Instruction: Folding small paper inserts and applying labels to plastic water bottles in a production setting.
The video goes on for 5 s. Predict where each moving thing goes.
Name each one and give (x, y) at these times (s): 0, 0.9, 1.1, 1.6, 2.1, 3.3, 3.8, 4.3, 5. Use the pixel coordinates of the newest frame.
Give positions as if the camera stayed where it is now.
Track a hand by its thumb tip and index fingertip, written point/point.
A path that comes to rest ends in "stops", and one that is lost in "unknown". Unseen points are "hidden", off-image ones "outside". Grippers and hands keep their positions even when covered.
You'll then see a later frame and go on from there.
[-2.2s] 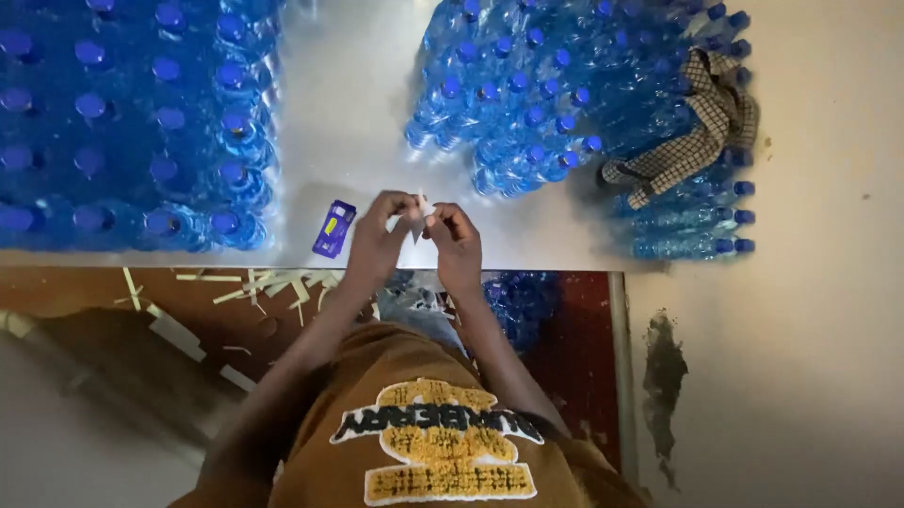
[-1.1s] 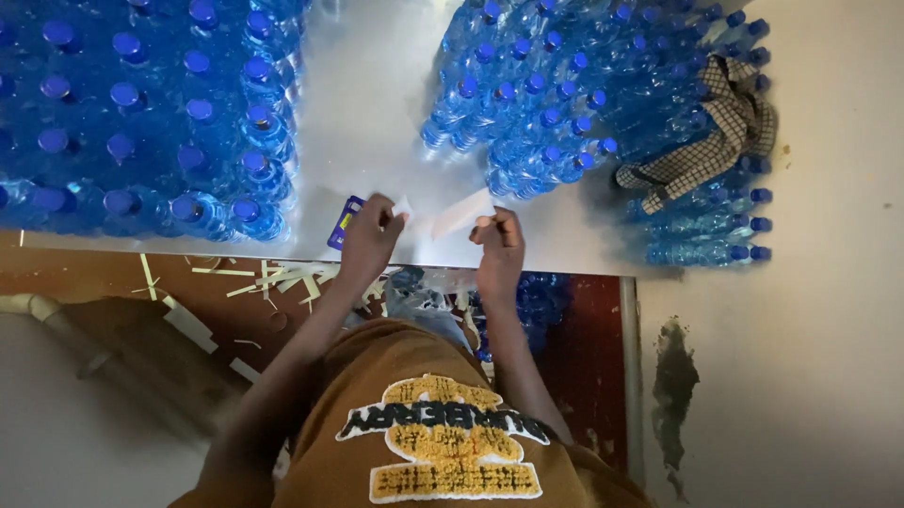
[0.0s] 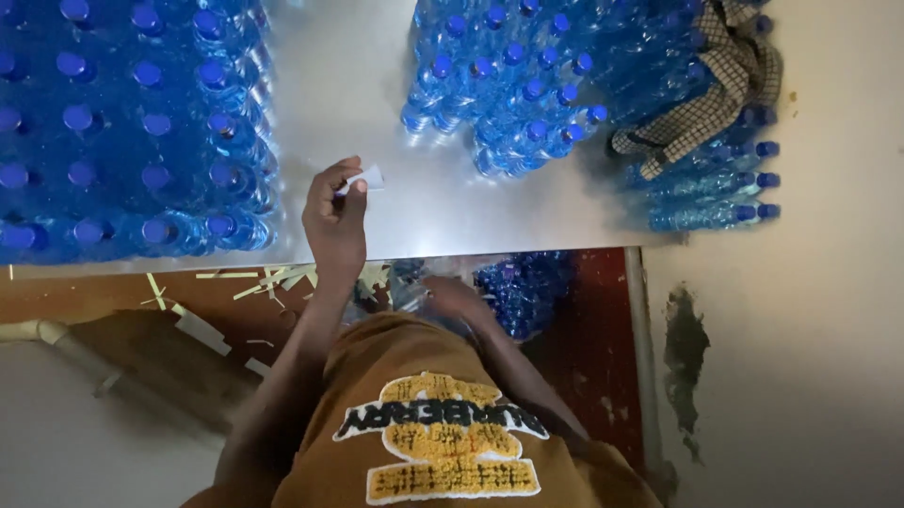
purple bottle label: (362, 181) (465, 234) (436, 223) (435, 224) (431, 222) (429, 222) (421, 214) hidden hidden
blue-capped water bottle: (425, 96) (433, 100) (423, 162) (429, 183) (429, 183) (429, 194) (421, 172) (383, 113) outside
left hand: (356, 181)/(357, 169) (449, 118)/(434, 98) (443, 170)/(417, 175) (433, 208)/(420, 213) (422, 212)/(410, 224) (406, 192)/(438, 208) (431, 197)/(411, 182) (378, 251)/(358, 212) (333, 299)/(326, 291)
right hand: (417, 307)/(416, 287) (487, 227)/(487, 229) (455, 214)/(457, 218) (452, 212)/(459, 220) (451, 205)/(454, 217) (441, 230)/(432, 230) (402, 174)/(418, 177) (364, 121)/(381, 96) outside

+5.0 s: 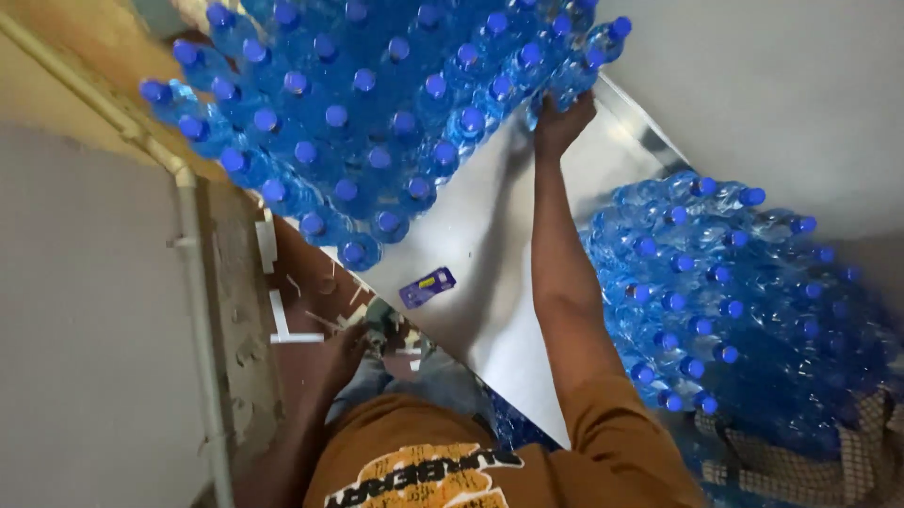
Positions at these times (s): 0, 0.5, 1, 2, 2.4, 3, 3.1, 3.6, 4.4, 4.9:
purple bottle label: (427, 286) (421, 283) (423, 294) (479, 354) (485, 378) (489, 394) (507, 403) (497, 411) (515, 348) (516, 429)
left hand: (366, 337)/(367, 324) (378, 308)/(383, 295) (398, 321)/(408, 308) (481, 350)/(476, 342) (500, 396)/(502, 375) (483, 370)/(484, 368) (473, 355)/(470, 357) (503, 402)/(508, 395) (509, 382)/(511, 354) (585, 392)/(601, 342)
right hand: (548, 87)/(572, 69) (424, 283)/(439, 277) (455, 289)/(454, 288) (489, 363)/(480, 365) (500, 390)/(485, 379) (500, 405)/(493, 406) (520, 418)/(514, 416) (510, 416)/(500, 409) (505, 400)/(492, 380) (536, 446)/(539, 445)

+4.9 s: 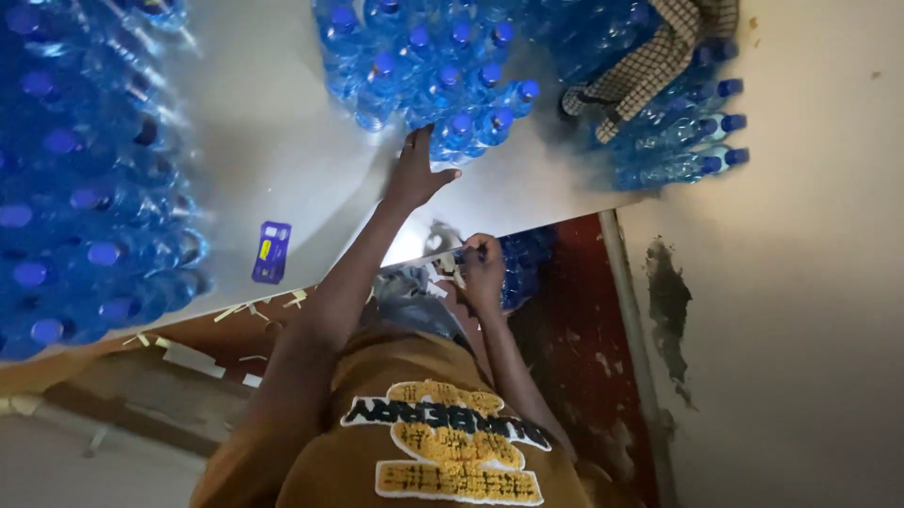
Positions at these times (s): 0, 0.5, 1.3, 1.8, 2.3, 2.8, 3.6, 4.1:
purple bottle label: (446, 254) (401, 239) (389, 238) (391, 238) (389, 240) (393, 230) (388, 232) (351, 243)
blue-capped water bottle: hidden (387, 195) (386, 197) (387, 199) (377, 200) (384, 196) (387, 197) (343, 190)
left hand: (461, 174)/(432, 125) (409, 202)/(380, 210) (386, 226)/(380, 233) (383, 226)/(380, 233) (380, 227)/(376, 224) (383, 217)/(384, 215) (375, 209)/(375, 204) (328, 220)/(323, 203)
right hand: (470, 248)/(471, 245) (427, 225)/(425, 222) (401, 226)/(414, 217) (405, 228)/(418, 217) (407, 208)/(399, 209) (412, 208)/(392, 217) (422, 201)/(418, 203) (332, 200)/(342, 185)

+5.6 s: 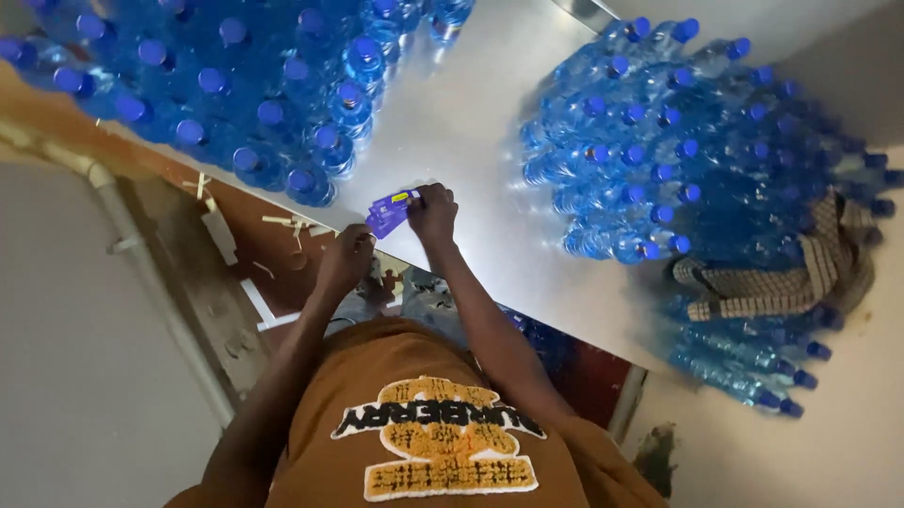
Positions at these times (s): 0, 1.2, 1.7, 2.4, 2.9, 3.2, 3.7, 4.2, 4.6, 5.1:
purple bottle label: (394, 206) (453, 226) (498, 252) (446, 243) (508, 268) (497, 303) (489, 265) (473, 269) stops
left hand: (372, 240)/(371, 230) (454, 230)/(447, 224) (421, 282)/(419, 264) (433, 224)/(441, 221) (500, 297)/(516, 264) (557, 187)/(550, 136) (510, 231)/(482, 220) (479, 260)/(460, 262) (477, 258)/(467, 253) (476, 256)/(466, 254)
right hand: (410, 201)/(413, 193) (455, 233)/(444, 233) (513, 263)/(507, 256) (481, 275)/(473, 276) (517, 287)/(519, 292) (515, 320)/(516, 313) (507, 276)/(509, 271) (495, 268)/(504, 265) stops

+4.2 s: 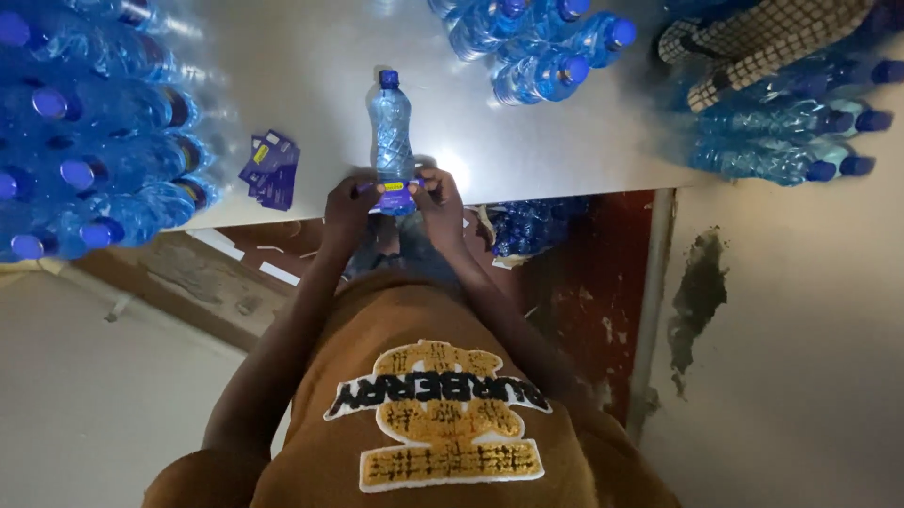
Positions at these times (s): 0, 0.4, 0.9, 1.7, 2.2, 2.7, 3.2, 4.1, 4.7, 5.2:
purple bottle label: (391, 195) (397, 189) (398, 190) (397, 184) (422, 187) (428, 190) hidden hidden hidden hidden
blue-capped water bottle: (391, 141) (391, 141) (397, 143) (392, 143) (419, 158) (417, 164) (356, 124) outside stops
purple bottle label: hidden hidden hidden hidden hidden hidden hidden (271, 162) (300, 183) (303, 177)
left hand: (392, 181)/(380, 189) (392, 178)/(385, 173) (390, 176)/(385, 175) (378, 172)/(375, 169) (410, 178)/(429, 159) (426, 211)/(429, 175) (361, 180)/(332, 138) (270, 253)/(261, 244) (217, 196)/(225, 172) (284, 158)/(276, 152)
right hand: (411, 184)/(424, 172) (415, 178)/(429, 169) (417, 180)/(432, 170) (419, 163)/(412, 162) (439, 181)/(425, 183) (440, 183)/(428, 191) (336, 147)/(353, 112) (231, 19)/outside (294, 153)/(293, 152) (316, 173)/(311, 170)

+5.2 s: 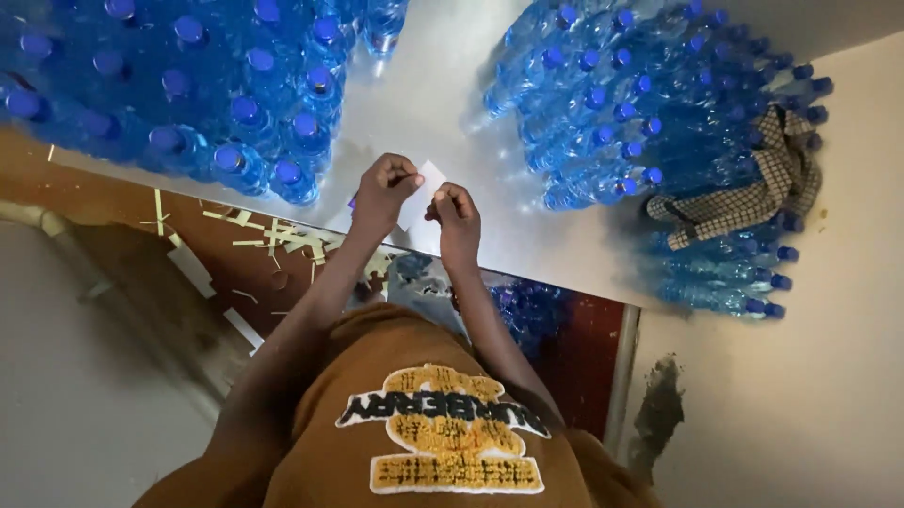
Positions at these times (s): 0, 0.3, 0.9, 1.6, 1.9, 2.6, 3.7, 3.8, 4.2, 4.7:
purple bottle label: (422, 195) (429, 206) (450, 219) (474, 226) (461, 225) (501, 208) (456, 236) stops
left hand: (420, 175)/(414, 170) (431, 182)/(422, 179) (440, 193)/(446, 203) (473, 219)/(477, 217) (451, 202)/(459, 202) (495, 225)/(494, 180) (472, 194)/(452, 202) (472, 216)/(451, 213) (454, 223)/(447, 219) (458, 221)/(447, 224)
right hand: (441, 192)/(434, 191) (444, 195)/(437, 201) (456, 209)/(448, 219) (493, 221)/(476, 211) (487, 220)/(476, 218) (516, 232)/(522, 230) (481, 232)/(483, 231) (478, 230)/(481, 230) (481, 220)/(492, 214) (479, 221)/(491, 215)

